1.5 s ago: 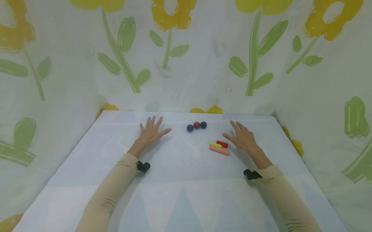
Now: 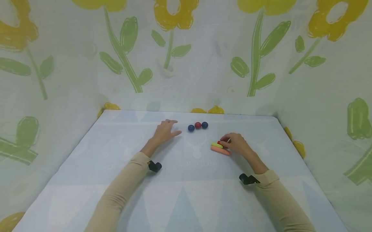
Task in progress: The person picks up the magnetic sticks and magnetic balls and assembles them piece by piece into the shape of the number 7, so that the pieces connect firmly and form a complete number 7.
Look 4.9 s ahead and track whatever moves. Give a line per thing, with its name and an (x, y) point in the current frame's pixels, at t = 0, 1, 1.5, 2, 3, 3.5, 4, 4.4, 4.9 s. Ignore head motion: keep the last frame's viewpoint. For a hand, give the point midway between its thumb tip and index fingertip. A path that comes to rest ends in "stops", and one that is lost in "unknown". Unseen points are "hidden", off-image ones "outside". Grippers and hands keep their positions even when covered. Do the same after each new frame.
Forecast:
dark blue magnetic ball: (191, 128) (191, 128) (191, 128) (191, 128) (189, 129) (187, 131) (186, 134) stops
left hand: (178, 127) (187, 128) (190, 128) (190, 128) (188, 129) (186, 132) (186, 135) (186, 137) (186, 138)

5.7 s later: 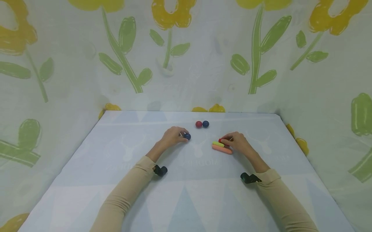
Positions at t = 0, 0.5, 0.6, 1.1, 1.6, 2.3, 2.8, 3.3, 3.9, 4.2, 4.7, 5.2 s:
short red magnetic stick: (222, 141) (221, 137) (220, 137) (213, 133) (207, 134) (201, 136) (198, 138) stops
right hand: (221, 141) (220, 138) (219, 137) (212, 134) (205, 134) (198, 137) (194, 138) (193, 138) (192, 138) (192, 137) (197, 138) (202, 135)

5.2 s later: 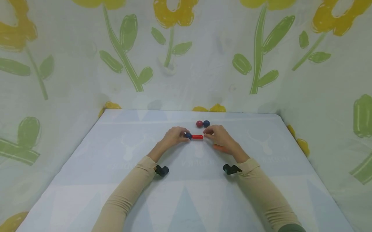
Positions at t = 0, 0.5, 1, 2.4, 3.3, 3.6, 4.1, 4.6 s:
dark blue magnetic ball: (206, 124) (206, 124) (206, 124) (207, 125) (209, 126) (209, 126) (208, 128) (208, 131)
right hand: (203, 135) (207, 133) (209, 127) (206, 126) (207, 127) (208, 128) (207, 131) (207, 133)

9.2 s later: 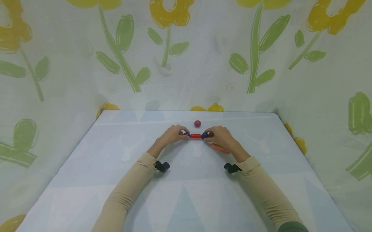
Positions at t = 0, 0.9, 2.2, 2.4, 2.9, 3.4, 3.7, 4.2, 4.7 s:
right hand: (203, 138) (210, 137) (212, 147) (212, 148) (212, 148) (212, 148) (212, 148) (212, 148) (211, 145)

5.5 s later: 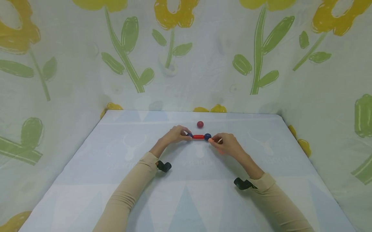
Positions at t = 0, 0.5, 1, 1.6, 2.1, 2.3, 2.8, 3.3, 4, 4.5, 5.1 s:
long orange magnetic stick: (215, 146) (214, 148) (212, 150) (210, 151) (207, 150) stops
left hand: (191, 138) (191, 137) (191, 137) (191, 138) (191, 137) (191, 138) (191, 137) (191, 137) (189, 135) (188, 142) (198, 150)

